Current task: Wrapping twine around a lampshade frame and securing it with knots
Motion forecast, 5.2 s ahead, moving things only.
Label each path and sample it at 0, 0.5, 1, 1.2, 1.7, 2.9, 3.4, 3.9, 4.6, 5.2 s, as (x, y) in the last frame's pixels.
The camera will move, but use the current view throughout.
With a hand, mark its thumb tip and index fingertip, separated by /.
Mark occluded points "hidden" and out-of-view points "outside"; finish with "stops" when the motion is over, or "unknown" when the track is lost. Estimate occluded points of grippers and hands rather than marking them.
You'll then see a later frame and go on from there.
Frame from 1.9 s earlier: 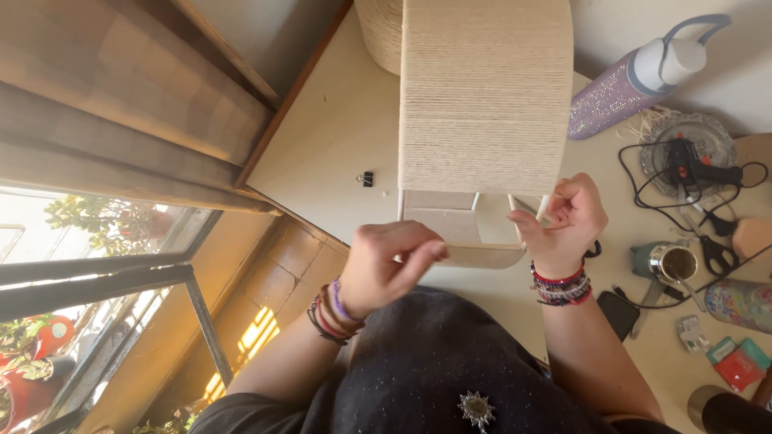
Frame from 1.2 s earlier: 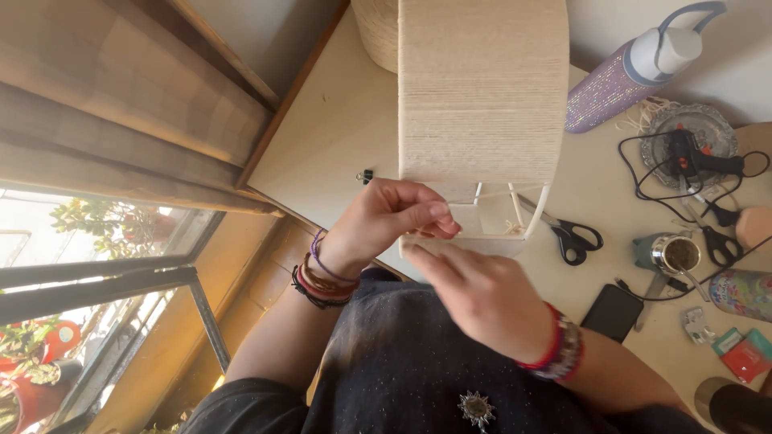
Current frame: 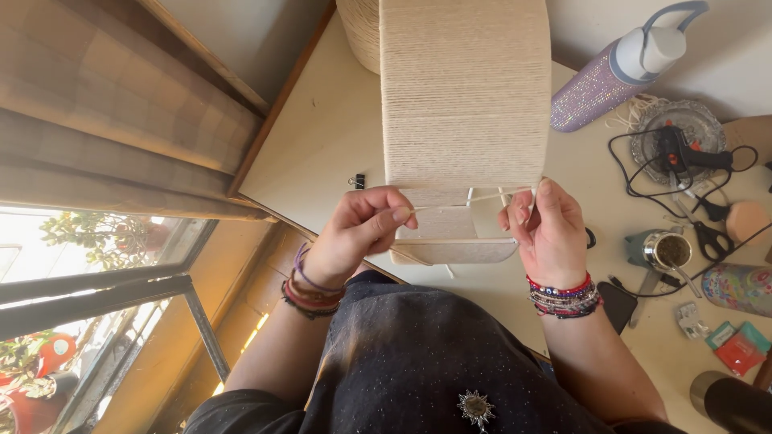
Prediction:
twine-wrapped lampshade frame: (464, 124) (465, 126) (468, 130) (468, 128) (467, 129) (467, 134) (475, 130) stops
cream twine strand: (446, 205) (370, 184) (429, 195) (453, 195) (529, 194) (454, 247) (408, 207) (391, 191) (447, 222) (468, 199)
left hand: (405, 211)/(412, 223) (381, 182)/(373, 179) (416, 165)/(418, 164) (416, 163)/(418, 160) (434, 236)/(443, 238) (395, 202)/(409, 219) (383, 211)/(376, 216) (390, 188)/(394, 194) (464, 208)/(460, 221) (464, 216)/(473, 200)
right hand: (548, 183)/(525, 210) (552, 191)/(521, 206) (500, 220)/(481, 159) (498, 216)/(513, 205) (574, 182)/(558, 201) (503, 269)/(495, 260) (521, 219)/(527, 222) (518, 215)/(512, 215) (488, 200)/(468, 196) (499, 207)/(487, 199)

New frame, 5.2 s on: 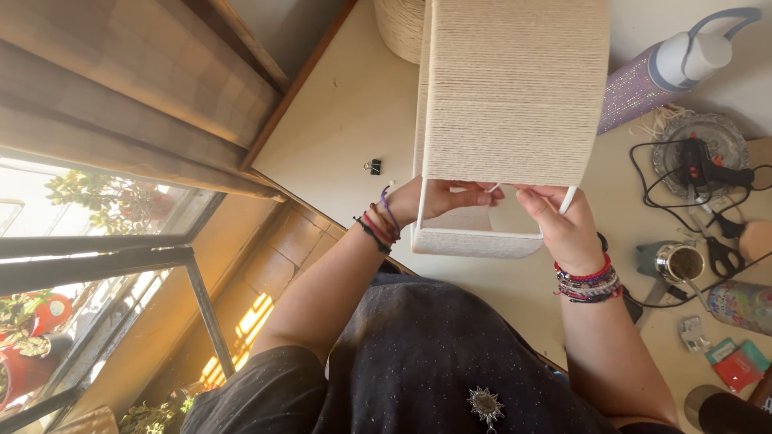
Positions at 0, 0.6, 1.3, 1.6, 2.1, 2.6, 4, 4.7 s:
cream twine strand: (497, 188) (498, 199) (508, 198) (505, 193) (489, 190) (498, 189) (492, 196) (482, 196)
left hand: (493, 205)/(503, 189) (503, 191)/(505, 176) (497, 200)/(501, 191) (508, 200)/(507, 178) (487, 186)/(484, 180) (499, 184)/(490, 178) (485, 172)/(491, 180) (485, 186)/(491, 195)
right hand: (527, 198)/(515, 190) (510, 201)/(511, 183) (523, 198)/(524, 185) (522, 199)/(524, 185) (518, 195)/(519, 183) (515, 195)/(513, 185) (514, 201)/(521, 190) (509, 201)/(508, 190)

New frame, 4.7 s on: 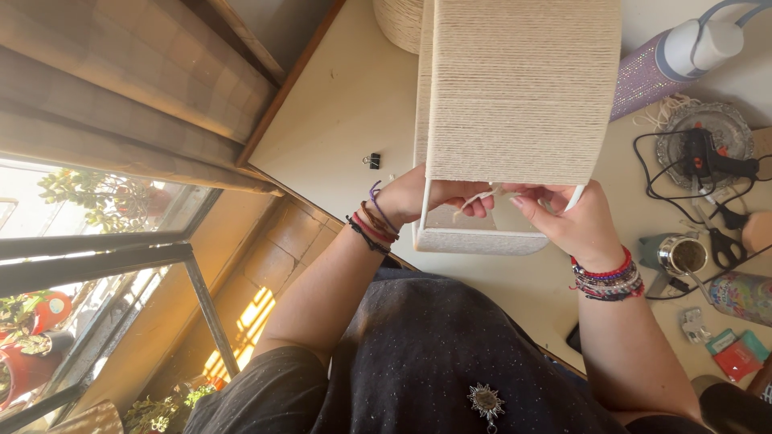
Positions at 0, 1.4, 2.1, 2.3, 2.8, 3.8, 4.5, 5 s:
cream twine strand: (485, 195) (502, 193) (512, 194) (505, 199) (517, 191) (510, 195) (513, 193) (513, 189)
left hand: (488, 185)/(494, 194) (514, 196)/(514, 175) (517, 199)/(517, 183) (501, 192)/(504, 185) (514, 181)/(519, 170) (504, 181)/(509, 162) (510, 184)/(507, 156) (507, 175)/(515, 164)
right hand: (512, 200)/(512, 188) (516, 196)/(518, 188) (524, 195)/(525, 185) (523, 198)/(526, 190) (525, 196)/(531, 188) stops

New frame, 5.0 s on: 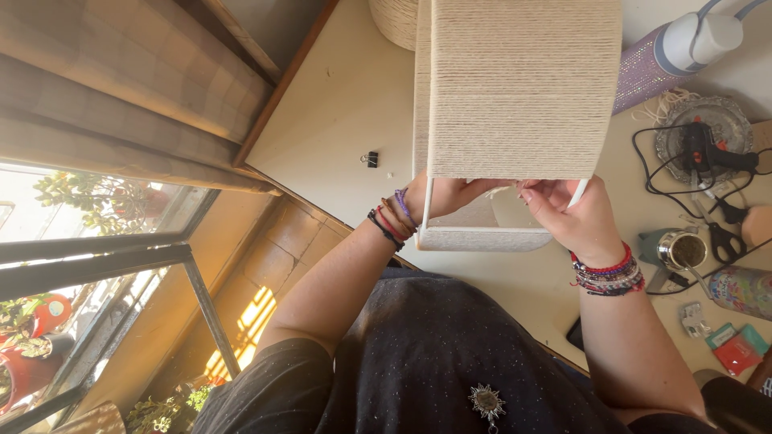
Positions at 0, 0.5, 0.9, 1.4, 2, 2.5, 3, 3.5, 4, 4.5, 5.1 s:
cream twine strand: (511, 188) (513, 189) (506, 181) (497, 182) (504, 192) (507, 201) (513, 193) (508, 199) (507, 191) stops
left hand: (505, 175)/(514, 164) (503, 173)/(506, 159) (472, 167)/(474, 148) (483, 183)/(472, 182) (512, 179)/(508, 195) (518, 180)/(524, 193) (512, 181)/(505, 157) (512, 191)/(520, 187) (503, 181)/(494, 171) (494, 173)/(491, 152) (463, 148)/(485, 150)

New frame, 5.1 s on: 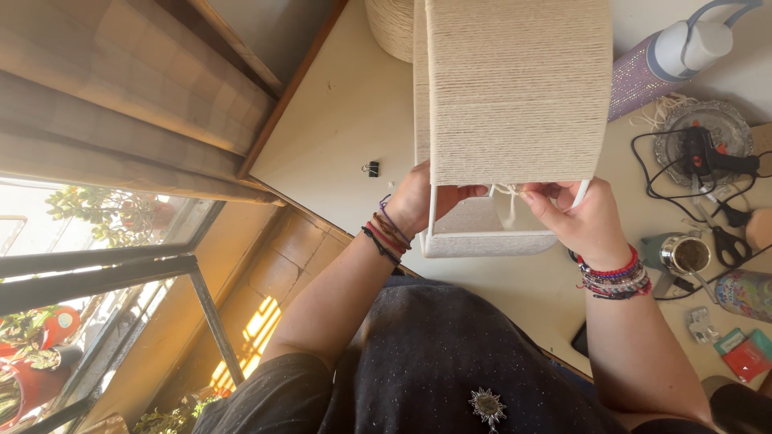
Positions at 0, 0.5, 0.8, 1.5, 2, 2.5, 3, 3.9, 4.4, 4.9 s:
cream twine strand: (508, 193) (510, 189) (512, 195) (509, 189) (507, 185) (509, 187) (515, 191) stops
left hand: (461, 154)/(482, 155) (427, 138)/(436, 144) (484, 187)/(479, 168) (453, 187)/(464, 185) (490, 178)/(493, 197) (490, 194)/(491, 191) (503, 183)/(495, 187) (518, 188)/(509, 159) (514, 189)/(519, 178) (516, 188)/(519, 181)
right hand: (527, 195)/(526, 186) (529, 193)/(530, 182) (538, 186)/(543, 163) (543, 184)/(554, 153) (537, 194)/(550, 193) (531, 198)/(542, 196) (527, 197)/(534, 185) (529, 193)/(539, 191) stops

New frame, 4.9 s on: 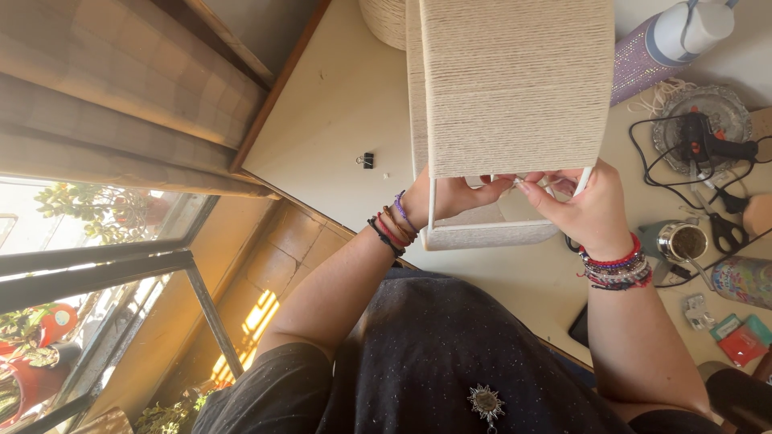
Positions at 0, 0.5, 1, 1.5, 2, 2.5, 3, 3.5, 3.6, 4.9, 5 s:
cream twine strand: (515, 181) (498, 180) (498, 184) (512, 186) (506, 178) (516, 177) (518, 178) (510, 184) (513, 182) stops
left hand: (510, 179)/(514, 172) (498, 176)/(497, 173) (498, 175)/(482, 180) (498, 175)/(488, 172) (451, 154)/(461, 156) (516, 179)/(519, 154) (509, 170)/(525, 150) (512, 188)/(535, 171) (514, 182)/(529, 172) (511, 169)/(519, 184) (512, 166)/(511, 184)
right hand: (527, 185)/(533, 181) (529, 183)/(535, 182) (529, 185)/(540, 178) (528, 184)/(535, 179) (531, 182)/(534, 180) (527, 185)/(531, 178) (520, 185)/(529, 175) (518, 188)/(522, 177) (515, 193)/(524, 175) (525, 184)/(528, 173) (516, 188)/(525, 167)

